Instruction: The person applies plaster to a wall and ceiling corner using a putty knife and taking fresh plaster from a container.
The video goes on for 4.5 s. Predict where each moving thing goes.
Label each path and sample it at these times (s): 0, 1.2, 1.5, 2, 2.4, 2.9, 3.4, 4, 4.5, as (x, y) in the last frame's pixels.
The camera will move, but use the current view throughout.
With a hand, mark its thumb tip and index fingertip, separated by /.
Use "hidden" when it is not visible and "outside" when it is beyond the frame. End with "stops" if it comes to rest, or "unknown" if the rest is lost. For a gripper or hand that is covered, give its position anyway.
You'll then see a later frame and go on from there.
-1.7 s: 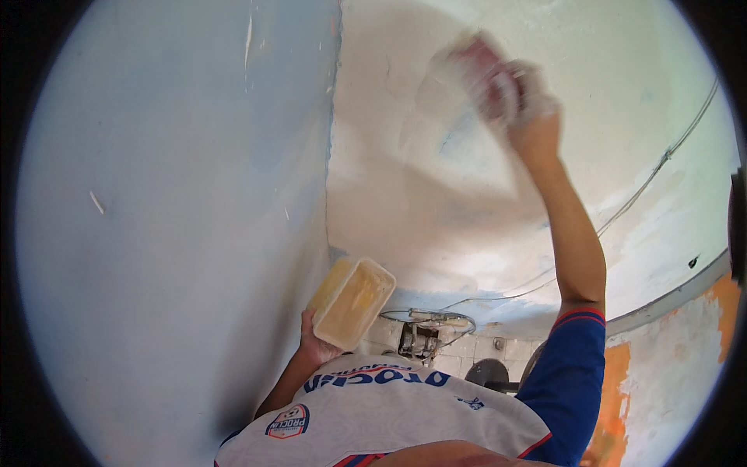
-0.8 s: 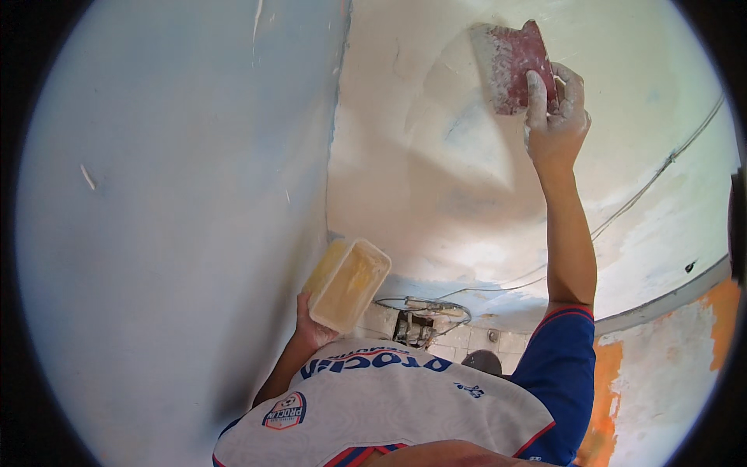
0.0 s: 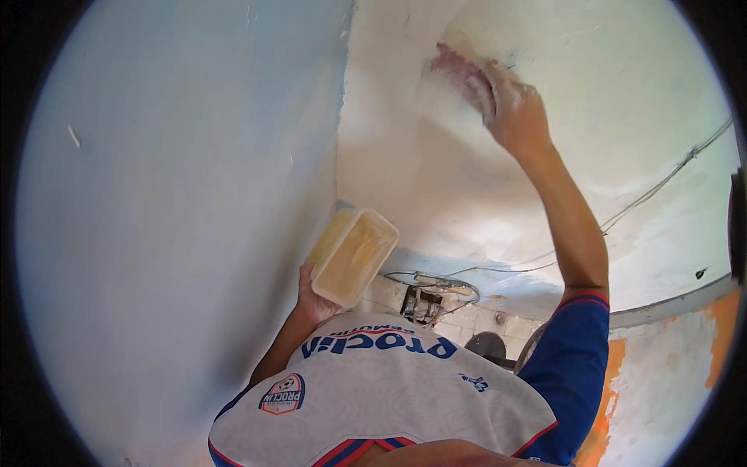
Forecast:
red putty scraper: (458, 72) (513, 34) (501, 36) (471, 65) (475, 60) (559, 25) (502, 54) (440, 103) (504, 87)
yellow plastic plaster tub: (351, 257) (346, 253) (349, 249) (351, 246) (349, 251) (358, 265) (355, 273) (349, 277) (358, 273)
left hand: (313, 260)/(346, 255) (305, 258)/(337, 250) (307, 251)/(338, 246) (310, 250)/(341, 243) (306, 261)/(338, 252) (317, 275)/(348, 262) (320, 289)/(350, 274) (317, 296)/(343, 277) (324, 289)/(353, 271)
right hand: (478, 75)/(483, 62) (509, 62)/(513, 47) (509, 51)/(519, 41) (499, 60)/(506, 47) (506, 62)/(513, 50) (553, 41)/(555, 29) (524, 73)/(519, 59) (475, 92)/(459, 68) (532, 82)/(513, 60)

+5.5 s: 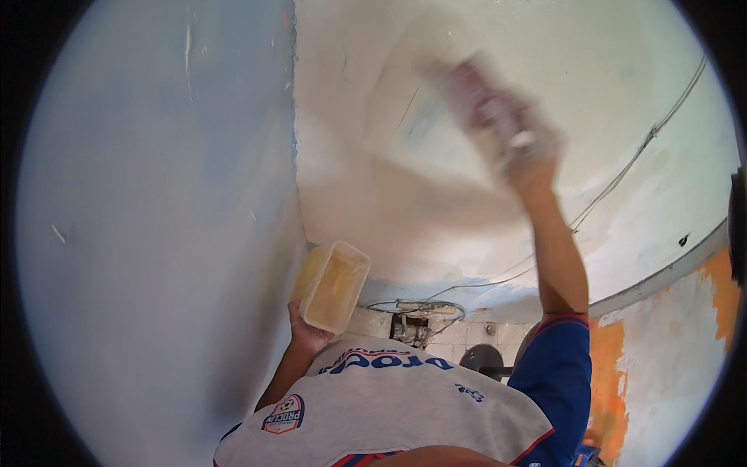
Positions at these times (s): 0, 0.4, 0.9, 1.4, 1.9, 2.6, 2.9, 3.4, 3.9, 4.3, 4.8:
red putty scraper: (467, 91) (487, 87) (437, 134) (463, 94) (521, 77) (528, 78) (470, 100) (538, 83) (545, 89) (512, 90) (481, 116)
right hand: (494, 106)/(489, 91) (508, 102)/(512, 88) (473, 127)/(470, 113) (489, 101)/(485, 86) (529, 91)/(532, 80) (528, 97)/(529, 88) (493, 117)/(495, 98) (536, 102)/(540, 87) (538, 112)/(544, 104) (524, 109)/(527, 98) (508, 119)/(508, 111)

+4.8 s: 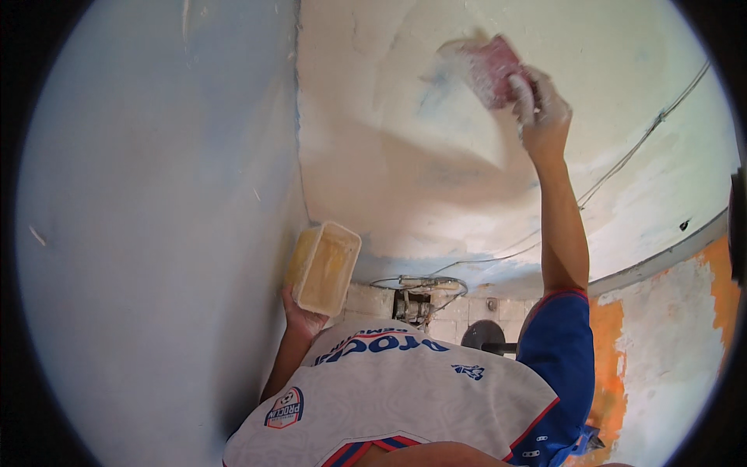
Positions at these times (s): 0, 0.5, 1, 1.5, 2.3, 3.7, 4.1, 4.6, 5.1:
red putty scraper: (490, 72) (510, 47) (454, 76) (524, 46) (441, 98) (453, 223) (465, 272) (476, 298) (473, 293)
yellow plastic plaster tub: (326, 269) (328, 268) (322, 267) (328, 271) (327, 270) (364, 268) (422, 261) (466, 276) (459, 273)
left hand: (290, 280)/(317, 268) (293, 281)/(320, 269) (289, 281)/(317, 269) (296, 282)/(322, 272) (295, 282)/(321, 272) (330, 276)/(358, 265) (386, 271)/(406, 263) (437, 288)/(450, 277) (425, 289)/(443, 279)
right hand: (521, 76)/(521, 68) (526, 62)/(522, 53) (492, 80)/(496, 69) (524, 70)/(522, 67) (484, 96)/(486, 90) (468, 233)/(468, 224) (482, 279)/(479, 273) (484, 289)/(479, 285) (482, 285)/(477, 281)

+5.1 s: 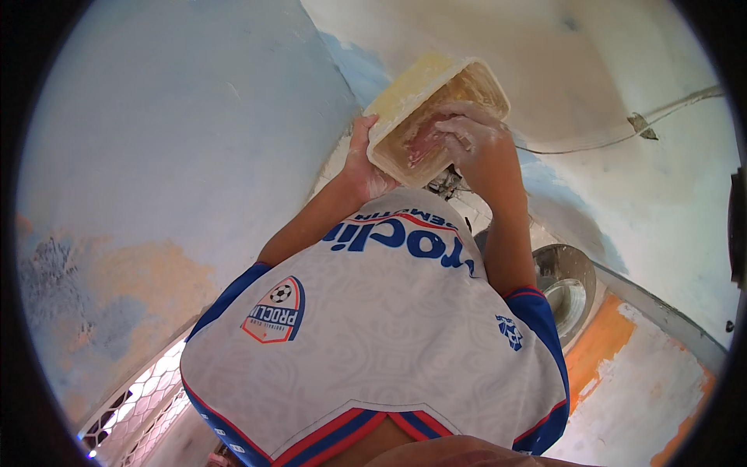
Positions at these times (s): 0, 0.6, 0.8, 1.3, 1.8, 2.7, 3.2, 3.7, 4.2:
red putty scraper: (427, 140) (365, 88) (349, 78) (320, 78) (347, 77) (351, 62) outside outside outside
yellow plastic plaster tub: (435, 117) (379, 78) (362, 72) (337, 73) (353, 72) (343, 69) (344, 78) (339, 76) (331, 74)
left hand: (372, 113)/(416, 117) (318, 75)/(366, 84) (306, 69)/(352, 77) (284, 65)/(329, 73) (305, 65)/(342, 77) (300, 68)/(337, 74) (301, 79)/(336, 79) (291, 74)/(327, 81) (284, 69)/(324, 74)
right hand: (447, 137)/(439, 127) (384, 85)/(380, 77) (368, 80)/(365, 72) (337, 78)/(332, 71) (356, 84)/(358, 78) (379, 83)/(373, 69) outside outside outside

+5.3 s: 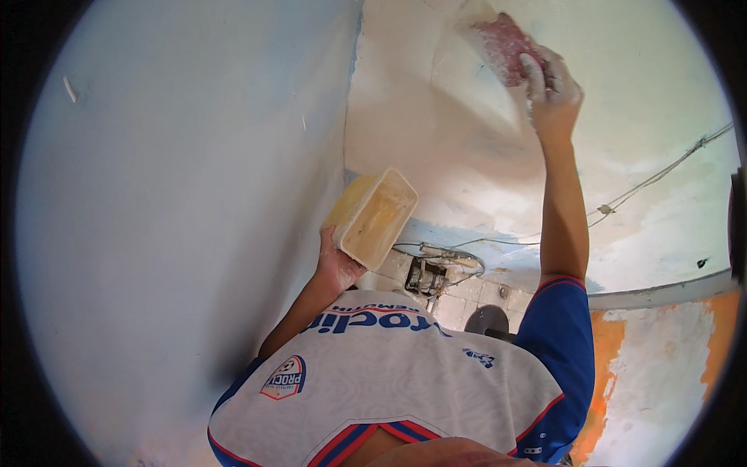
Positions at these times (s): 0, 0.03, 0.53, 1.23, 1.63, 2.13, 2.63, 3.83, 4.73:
red putty scraper: (503, 48) (502, 49) (460, 82) (489, 72) (499, 60) (441, 118) (447, 136) (434, 126) (436, 122)
yellow plastic plaster tub: (372, 218) (372, 219) (367, 217) (364, 226) (366, 226) (364, 229) (361, 230) (363, 215) (355, 221)
left hand: (332, 221)/(365, 220) (332, 221)/(365, 220) (327, 220)/(361, 217) (324, 230)/(357, 227) (327, 232)/(358, 229) (323, 234)/(357, 234) (322, 238)/(355, 232) (328, 226)/(357, 215) (322, 235)/(348, 218)
right hand: (527, 58)/(526, 49) (519, 66)/(517, 56) (498, 81)/(496, 69) (504, 85)/(507, 76) (503, 82)/(503, 70) (473, 113)/(462, 102) (461, 129)/(452, 123) (451, 129)/(445, 121) (443, 145)/(452, 152)

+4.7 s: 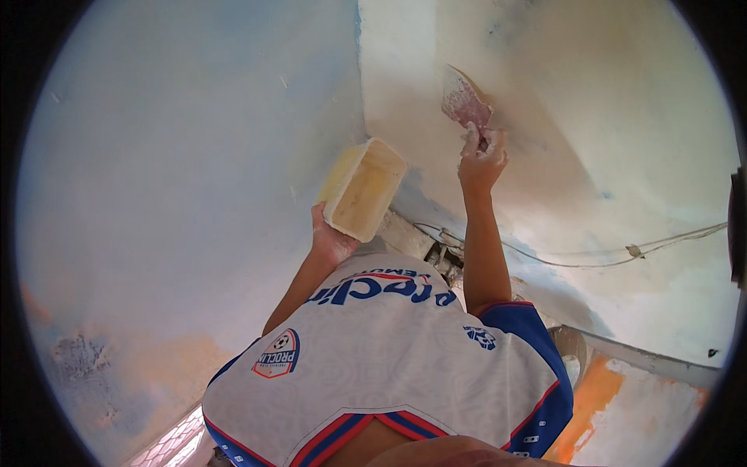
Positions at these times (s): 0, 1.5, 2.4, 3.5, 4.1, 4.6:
red putty scraper: (465, 99) (463, 120) (452, 92) (442, 167) (426, 221) (489, 265)
yellow plastic plaster tub: (363, 189) (364, 177) (364, 177) (366, 177) (400, 183) (460, 208)
left hand: (325, 196)/(357, 185) (325, 176)/(355, 177) (324, 175)/(355, 175) (328, 177)/(358, 175) (350, 197)/(382, 188) (390, 216)/(435, 201)
right hand: (468, 125)/(477, 135) (469, 143)/(474, 145) (474, 107)/(466, 92) (461, 184)/(465, 179) (446, 249)/(451, 246) (498, 296)/(501, 296)

